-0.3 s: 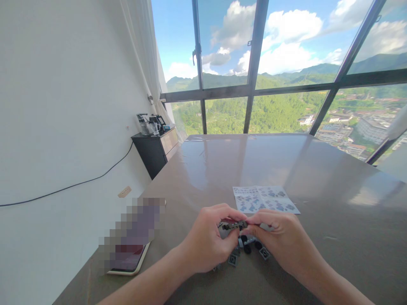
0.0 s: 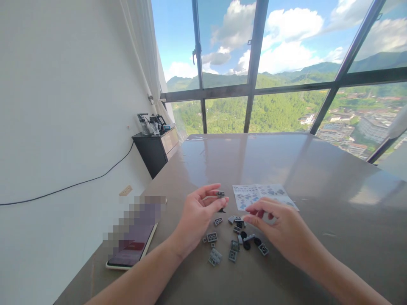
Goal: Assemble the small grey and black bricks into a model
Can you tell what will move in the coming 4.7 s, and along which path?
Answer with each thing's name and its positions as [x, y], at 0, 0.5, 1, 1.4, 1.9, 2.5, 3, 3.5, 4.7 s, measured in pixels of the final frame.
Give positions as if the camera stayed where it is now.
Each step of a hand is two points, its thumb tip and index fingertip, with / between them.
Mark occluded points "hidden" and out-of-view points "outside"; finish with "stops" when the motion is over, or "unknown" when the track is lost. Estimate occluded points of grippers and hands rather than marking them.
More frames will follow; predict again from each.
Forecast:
grey and black brick model: [221, 201] [216, 196] stops
left hand: [227, 200]/[221, 186] [219, 192]/[212, 186] [214, 191]/[211, 188] stops
right hand: [245, 215]/[245, 217] [248, 220]/[239, 225] [238, 260]/[229, 243] [263, 246]/[248, 239] [251, 222]/[246, 229] [248, 222]/[251, 235] [256, 226]/[255, 229] [261, 234]/[260, 238] [259, 233]/[258, 238]

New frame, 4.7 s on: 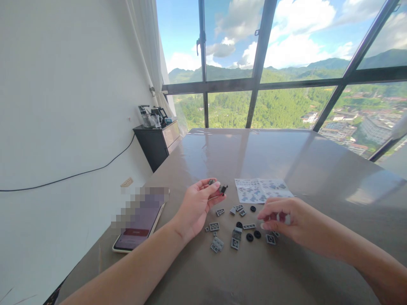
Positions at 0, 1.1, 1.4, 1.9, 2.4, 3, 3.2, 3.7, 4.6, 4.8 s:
grey and black brick model: [218, 186] [221, 192] [222, 191] [225, 192] [232, 197] [239, 200] [239, 200] [239, 199] [243, 201] [243, 202]
small grey brick: [236, 235] [240, 216] [241, 211] [268, 188] [247, 207] [248, 205] [248, 205] [247, 206] hidden hidden
left hand: [219, 184]/[216, 182] [223, 191]/[217, 183] [225, 192]/[222, 186] [227, 189]/[222, 184] [243, 197]/[233, 190] [252, 209]/[245, 198] [252, 207]/[246, 197] [251, 206]/[244, 197] [257, 212]/[250, 195] [257, 212]/[251, 196]
right hand: [261, 223]/[260, 228] [232, 228]/[233, 239] [242, 210]/[236, 216] [271, 180]/[260, 179] [245, 206]/[247, 211] [249, 203]/[253, 206] [248, 202]/[254, 209] [248, 204]/[254, 213] [253, 196]/[251, 197] [252, 197]/[252, 198]

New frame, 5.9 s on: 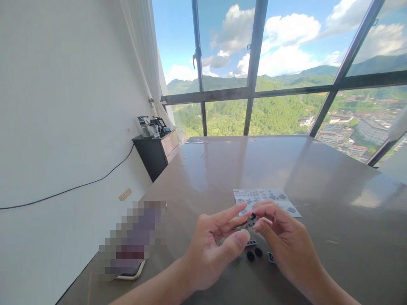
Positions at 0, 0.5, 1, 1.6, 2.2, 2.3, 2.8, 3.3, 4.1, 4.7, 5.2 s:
grey and black brick model: [248, 223] [229, 215] [213, 201] [217, 205] [223, 209] [225, 208] [228, 210] [230, 219] [242, 222] [243, 218] [244, 218]
flat grey plate: [213, 246] [213, 246] [213, 246] [223, 238] [234, 229] [241, 218] [251, 209] [243, 219] hidden hidden hidden
left hand: [246, 236]/[247, 205] [247, 227]/[240, 206] [220, 196]/[209, 194] [221, 198]/[211, 192] [227, 202]/[215, 199] [227, 203]/[215, 200] [230, 204]/[219, 206] [240, 216]/[229, 215] [243, 224]/[237, 215] [251, 235]/[241, 218] [254, 234]/[243, 217]
right hand: [256, 218]/[253, 218] [245, 216]/[245, 216] [222, 253]/[209, 254] [224, 251]/[224, 254] [240, 233]/[231, 233] [245, 222]/[241, 221] [254, 214]/[250, 209] [247, 220]/[239, 222] [252, 223]/[242, 223] [246, 223]/[243, 210] [247, 218]/[241, 217]

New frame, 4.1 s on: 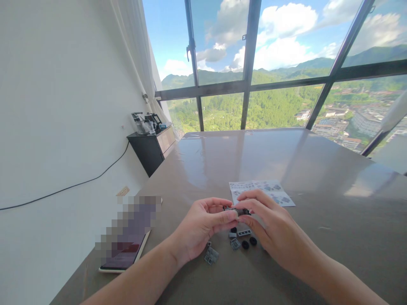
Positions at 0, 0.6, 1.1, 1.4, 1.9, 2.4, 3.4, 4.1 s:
grey and black brick model: [237, 212] [237, 208] [238, 207] [239, 206] [232, 210] [233, 211] [242, 212] [245, 217]
left hand: [237, 214]/[232, 206] [245, 223]/[235, 208] [248, 222]/[237, 206] [242, 215]/[240, 205] [237, 215]/[241, 207] [240, 216]/[238, 213] [245, 223]/[236, 213] [230, 220]/[237, 205]
right hand: [246, 213]/[236, 213] [240, 212]/[238, 200] [241, 208]/[236, 207] [241, 208]/[237, 201] [245, 204]/[234, 201] [236, 214]/[233, 206] [244, 211]/[239, 212] [246, 218]/[239, 220]

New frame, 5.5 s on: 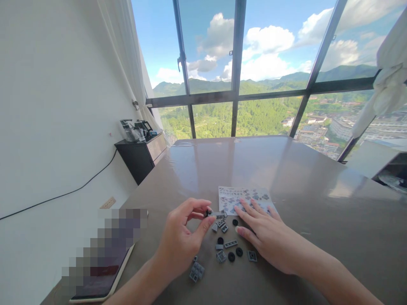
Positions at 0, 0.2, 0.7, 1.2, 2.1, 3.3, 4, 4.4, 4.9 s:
grey and black brick model: [212, 213] [212, 213] [203, 207] [193, 208] [206, 217] [219, 224] [219, 223] [218, 225] [208, 218]
left hand: [212, 218]/[212, 207] [211, 217]/[211, 207] [201, 200]/[196, 194] [194, 197]/[192, 197] [208, 214]/[210, 204] [225, 232]/[221, 209] [225, 236]/[222, 209] [226, 235]/[222, 214] [215, 215]/[206, 206]
right hand: [237, 228]/[233, 209] [239, 229]/[233, 210] [235, 221]/[225, 221] [229, 230]/[219, 235] [235, 232]/[228, 241] [222, 228]/[225, 223] [221, 223]/[229, 230] [223, 226]/[230, 235] [225, 218]/[224, 220]

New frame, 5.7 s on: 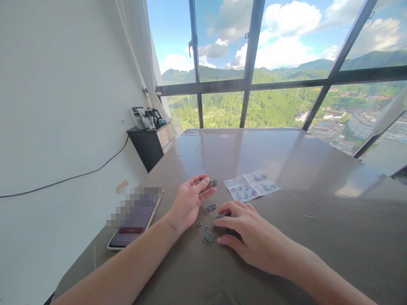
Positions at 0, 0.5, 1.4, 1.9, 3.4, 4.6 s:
grey and black brick model: [210, 182] [212, 182] [203, 179] [212, 183] [227, 197] [215, 189]
grey sloped brick: [212, 207] [212, 207] [210, 209] hidden [233, 199] hidden
left hand: [210, 179]/[207, 177] [211, 185]/[206, 180] [205, 179]/[200, 177] [216, 184]/[207, 175] [237, 210]/[231, 189] [222, 187]/[216, 181]
right hand: [222, 236]/[214, 231] [256, 218]/[251, 219] [214, 224]/[206, 219] [226, 216]/[217, 224] [232, 199]/[237, 198] [246, 216]/[246, 224]

